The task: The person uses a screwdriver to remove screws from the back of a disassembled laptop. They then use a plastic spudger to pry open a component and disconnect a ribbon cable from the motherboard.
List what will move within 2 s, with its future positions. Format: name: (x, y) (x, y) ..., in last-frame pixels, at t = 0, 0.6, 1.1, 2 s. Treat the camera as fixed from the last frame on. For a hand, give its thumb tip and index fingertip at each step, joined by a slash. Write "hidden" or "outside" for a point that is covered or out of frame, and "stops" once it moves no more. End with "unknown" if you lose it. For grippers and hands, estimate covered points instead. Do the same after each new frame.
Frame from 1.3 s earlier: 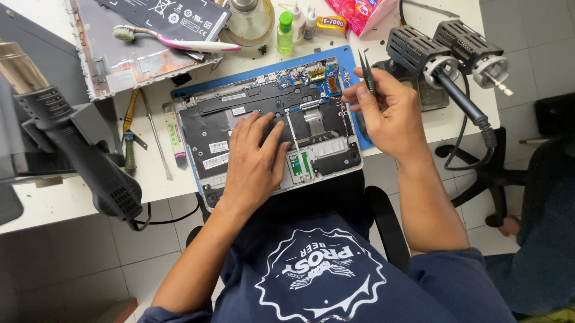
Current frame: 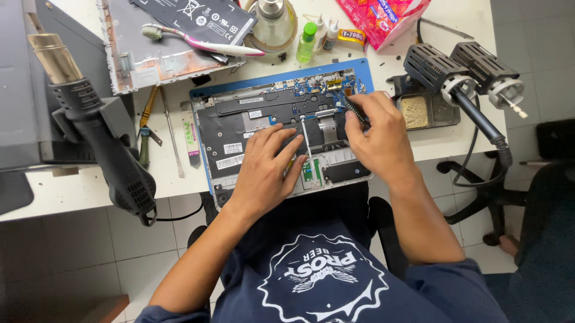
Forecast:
black tweezers: (354, 109) (384, 97) (377, 99) (370, 105)
left hand: (305, 156)/(303, 137) (353, 154)/(356, 134) (364, 152)/(370, 129) (283, 140)/(279, 116)
right hand: (349, 110)/(345, 99) (378, 110)/(384, 95) (378, 116)/(379, 105) (247, 67)/(244, 52)

